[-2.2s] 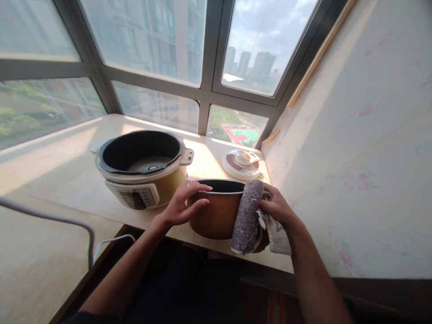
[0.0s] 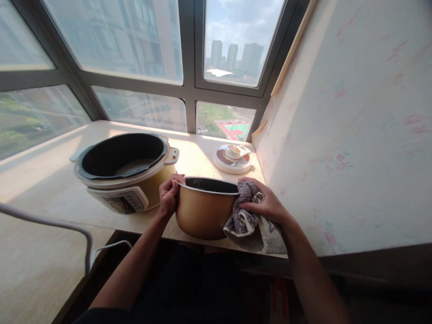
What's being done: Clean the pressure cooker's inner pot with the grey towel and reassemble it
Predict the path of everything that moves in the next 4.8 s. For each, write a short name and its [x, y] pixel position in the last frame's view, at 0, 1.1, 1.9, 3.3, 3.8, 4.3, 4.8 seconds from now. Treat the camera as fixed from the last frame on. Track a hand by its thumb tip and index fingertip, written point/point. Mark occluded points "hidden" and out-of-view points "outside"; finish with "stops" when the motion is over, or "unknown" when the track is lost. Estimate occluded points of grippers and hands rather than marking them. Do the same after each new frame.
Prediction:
gold inner pot with black interior: [207, 207] [208, 204] [213, 208] [214, 207] [215, 184] [212, 204] [212, 205]
grey towel: [250, 219] [237, 219] [260, 206] [258, 213] [230, 219] [243, 210] [249, 203]
left hand: [177, 180]/[184, 189] [205, 178]/[191, 201] [182, 176]/[175, 197] [221, 199]/[209, 201] [218, 185]/[206, 198] [192, 177]/[178, 197] [179, 180]/[174, 197]
right hand: [240, 205]/[239, 180] [242, 204]/[242, 181] [249, 184]/[243, 178] [244, 189]/[238, 181] [237, 209]/[233, 186] [253, 197]/[246, 177] [243, 186]/[240, 184]

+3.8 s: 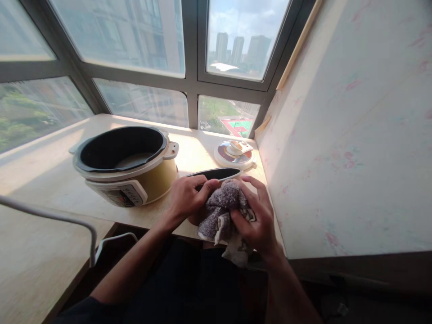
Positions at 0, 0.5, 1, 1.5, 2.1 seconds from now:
gold inner pot with black interior: [213, 180] [209, 200] [210, 201] [213, 177] [212, 175]
grey towel: [227, 216] [241, 207] [248, 200] [238, 210] [236, 203]
left hand: [216, 181]/[204, 194] [189, 171]/[175, 192] [177, 175]/[171, 192] [170, 165]/[168, 178] [175, 170]/[172, 184]
right hand: [234, 206]/[231, 182] [252, 194]/[245, 173] [243, 183]/[239, 181] [243, 193]/[242, 196] [254, 200]/[273, 185]

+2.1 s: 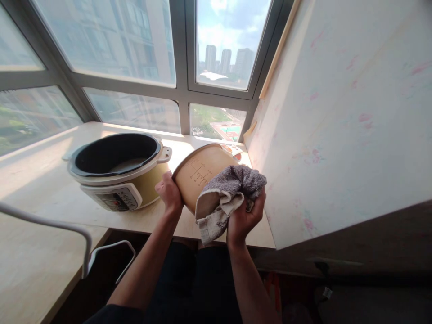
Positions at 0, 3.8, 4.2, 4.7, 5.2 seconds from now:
gold inner pot with black interior: [204, 176] [207, 195] [203, 197] [204, 198] [198, 196]
grey towel: [226, 198] hidden [203, 248] [166, 246] [223, 243]
left hand: [169, 172]/[167, 184] [205, 210]/[199, 222] [189, 187]/[206, 204] [199, 189]/[207, 202] [163, 183]/[169, 180]

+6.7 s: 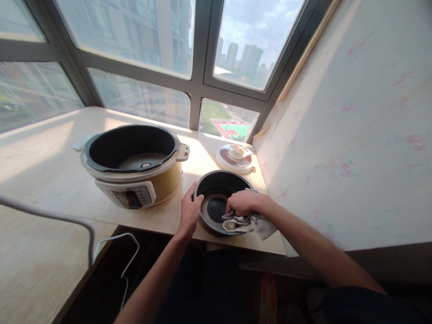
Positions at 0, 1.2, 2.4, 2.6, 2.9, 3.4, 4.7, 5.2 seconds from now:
gold inner pot with black interior: [223, 202] [225, 203] [225, 202] [227, 203] [226, 204] [226, 202] [249, 191] [255, 195]
grey towel: [250, 222] [267, 211] [277, 214] [277, 214] [277, 214] [266, 214] [315, 201] [264, 207]
left hand: [202, 194]/[198, 181] [201, 197]/[198, 181] [187, 191]/[192, 186] [193, 192]/[195, 185] [198, 197]/[193, 186] [202, 202]/[195, 184] [232, 193]/[225, 177] [208, 182]/[211, 175]
right hand: [237, 214]/[225, 217] [261, 197]/[259, 189] [269, 201]/[265, 195] [264, 199]/[257, 195] [250, 199]/[248, 192] [258, 195]/[263, 183] [298, 190]/[304, 182] [255, 183]/[254, 174]

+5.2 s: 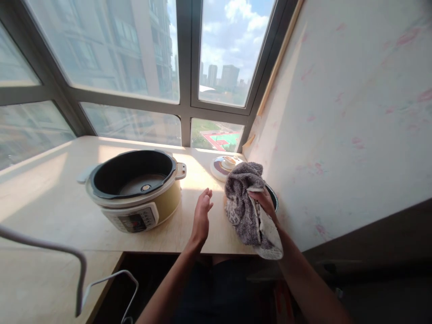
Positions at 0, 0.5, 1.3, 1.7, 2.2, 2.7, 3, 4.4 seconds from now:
grey towel: [250, 207] [165, 215] [187, 224] [185, 216] [204, 229] [197, 212] [176, 202] [114, 150]
left hand: [207, 195]/[209, 188] [200, 212]/[183, 190] [180, 213]/[174, 212] [183, 213]/[153, 201] [200, 233]/[210, 216] [195, 242]/[167, 208] [192, 240]/[170, 213] [130, 165]/[139, 167]
right hand: [247, 190]/[246, 182] [192, 221]/[189, 203] [210, 234]/[213, 210] [218, 228]/[212, 221] [214, 216]/[205, 218] [206, 216]/[206, 204] [187, 236]/[182, 201] unknown

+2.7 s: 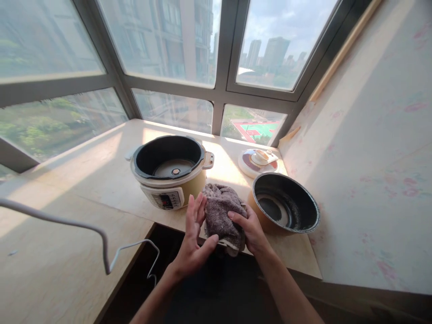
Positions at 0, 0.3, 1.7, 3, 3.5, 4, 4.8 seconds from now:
grey towel: [223, 215] [203, 208] [169, 148] hidden [177, 153] [160, 148] [175, 172]
left hand: [215, 236]/[192, 197] [213, 236]/[194, 201] [164, 148]/[171, 151] unknown
right hand: [229, 213]/[230, 199] [208, 231]/[207, 194] unknown

